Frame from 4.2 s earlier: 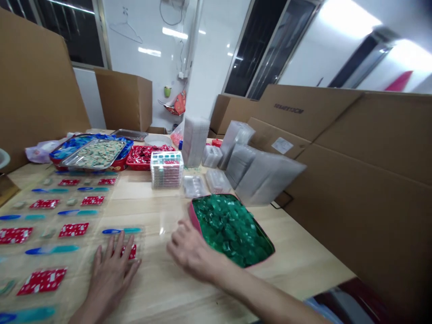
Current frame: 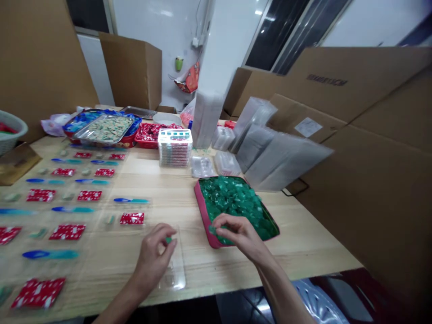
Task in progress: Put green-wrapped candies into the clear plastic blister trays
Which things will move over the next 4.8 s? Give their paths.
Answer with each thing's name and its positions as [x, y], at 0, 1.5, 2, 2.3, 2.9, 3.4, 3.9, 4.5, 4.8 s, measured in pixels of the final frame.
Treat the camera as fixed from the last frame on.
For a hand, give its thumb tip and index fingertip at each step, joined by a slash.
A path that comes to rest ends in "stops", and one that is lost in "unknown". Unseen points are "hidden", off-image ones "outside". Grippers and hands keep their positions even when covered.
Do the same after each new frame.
clear plastic blister tray: [167, 259] [169, 260] [167, 254] [168, 252] [162, 254] [162, 254] [160, 253] [166, 252] [166, 250]
green-wrapped candy: [213, 229] [168, 250] [168, 247] stops
green-wrapped candy: hidden hidden hidden [237, 215] [174, 246] [169, 259] [168, 260] [169, 261] hidden
left hand: [174, 239]/[178, 236] [169, 250]/[170, 254] [168, 248]/[171, 239] [169, 246]/[170, 241] [176, 251]/[171, 247] [167, 258]/[170, 261] [163, 256]/[169, 261] [165, 262]/[168, 264] [170, 253]/[168, 263]
right hand: [214, 229]/[216, 233] [174, 240]/[161, 238] [241, 216]/[239, 216] [237, 220]/[233, 216] [173, 252]/[178, 247] [174, 259]/[173, 262] [176, 256]/[170, 261] [236, 234]/[230, 233] [232, 236]/[233, 237]

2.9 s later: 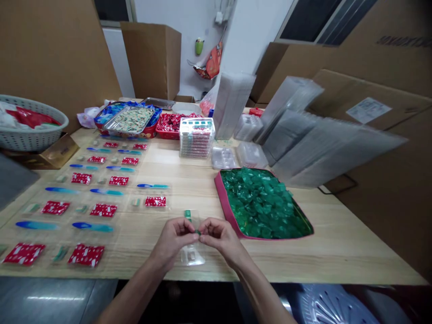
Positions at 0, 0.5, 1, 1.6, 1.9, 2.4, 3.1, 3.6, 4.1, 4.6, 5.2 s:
green-wrapped candy: [198, 232] [191, 244] [190, 245] [191, 245] hidden hidden hidden hidden hidden hidden hidden
green-wrapped candy: hidden hidden hidden hidden hidden hidden hidden [254, 222] [202, 240] [208, 247] [196, 242]
left hand: [200, 237]/[194, 232] [189, 243]/[192, 245] [185, 240]/[191, 246] [187, 245]/[189, 248] [192, 238]/[190, 247] [192, 236]/[193, 245] [202, 240]/[201, 251] [209, 243]/[206, 249] [205, 250]/[201, 242] [208, 260]/[206, 249] [197, 250]/[191, 240]
right hand: [197, 237]/[201, 233] [196, 244]/[195, 247] [197, 242]/[192, 245] [262, 228]/[255, 227] [257, 230]/[257, 230] [254, 225]/[253, 228] [259, 226]/[258, 227] [252, 225]/[249, 222] [207, 248]/[204, 235] [217, 238]/[209, 240] [206, 242]/[206, 242]

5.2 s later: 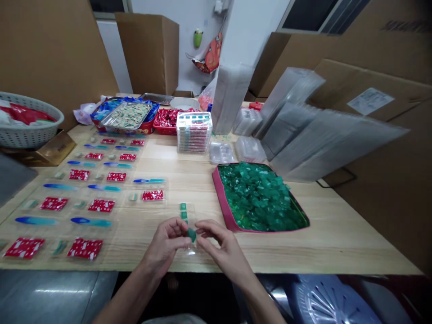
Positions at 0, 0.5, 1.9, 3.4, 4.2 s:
clear plastic blister tray: [180, 228] [180, 228] [166, 219] [168, 190] [196, 118]
blister pack with blue tool and red packet: [149, 189] [149, 189] [149, 189] [167, 188] [196, 120]
green-wrapped candy: [183, 207] [183, 207] [158, 227] [155, 186] [184, 118]
green-wrapped candy: [184, 215] [184, 215] [164, 222] [161, 185] [190, 117]
green-wrapped candy: [186, 225] [186, 225] [169, 216] [168, 183] [196, 115]
green-wrapped candy: hidden [185, 235] [174, 211] [174, 183] [202, 114]
green-wrapped candy: [192, 235] [188, 248] [181, 208] [181, 182] [208, 113]
left hand: [193, 242]/[187, 233] [187, 251]/[189, 247] [146, 234]/[152, 224] [149, 187]/[148, 181] [181, 108]/[178, 108]
right hand: [202, 235]/[201, 235] [191, 250]/[190, 252] [189, 210]/[187, 205] [181, 185]/[183, 184] [211, 114]/[211, 116]

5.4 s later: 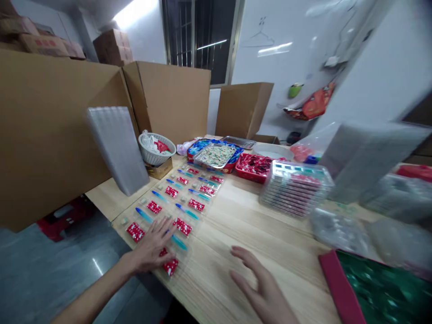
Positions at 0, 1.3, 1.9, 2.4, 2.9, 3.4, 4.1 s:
clear plastic blister tray: hidden [361, 233] [289, 285] [276, 320] outside outside outside
blister pack with blue tool and red packet: [171, 256] hidden [219, 259] [215, 261] stops
blister pack with blue tool and red packet: [184, 221] hidden [230, 230] stops
right hand: [234, 270]/[230, 253] [358, 253]/[356, 248] [303, 320]/[299, 314] outside [413, 304]/[403, 302] outside outside

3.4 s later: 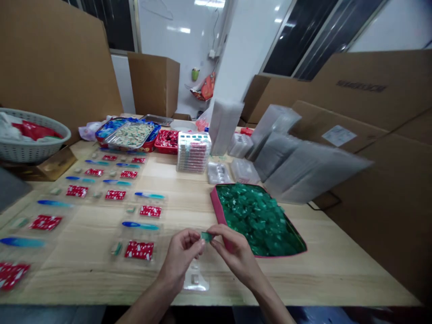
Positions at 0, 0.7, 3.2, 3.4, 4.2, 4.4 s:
green-wrapped candy: [207, 237] [208, 249] [204, 226] stops
green-wrapped candy: hidden hidden hidden [238, 197] [223, 242] [225, 248]
left hand: [205, 241]/[202, 242] [175, 234]/[180, 243] unknown
right hand: [212, 240]/[207, 235] [208, 250]/[205, 247] [241, 194]/[233, 189] [241, 200]/[236, 195] [224, 244]/[222, 241] [233, 239]/[232, 242]

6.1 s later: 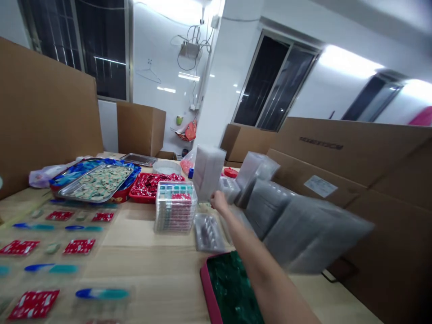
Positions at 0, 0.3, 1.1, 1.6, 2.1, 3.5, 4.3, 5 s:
right hand: [207, 192]/[207, 193] [204, 201]/[207, 205] outside outside outside outside outside outside

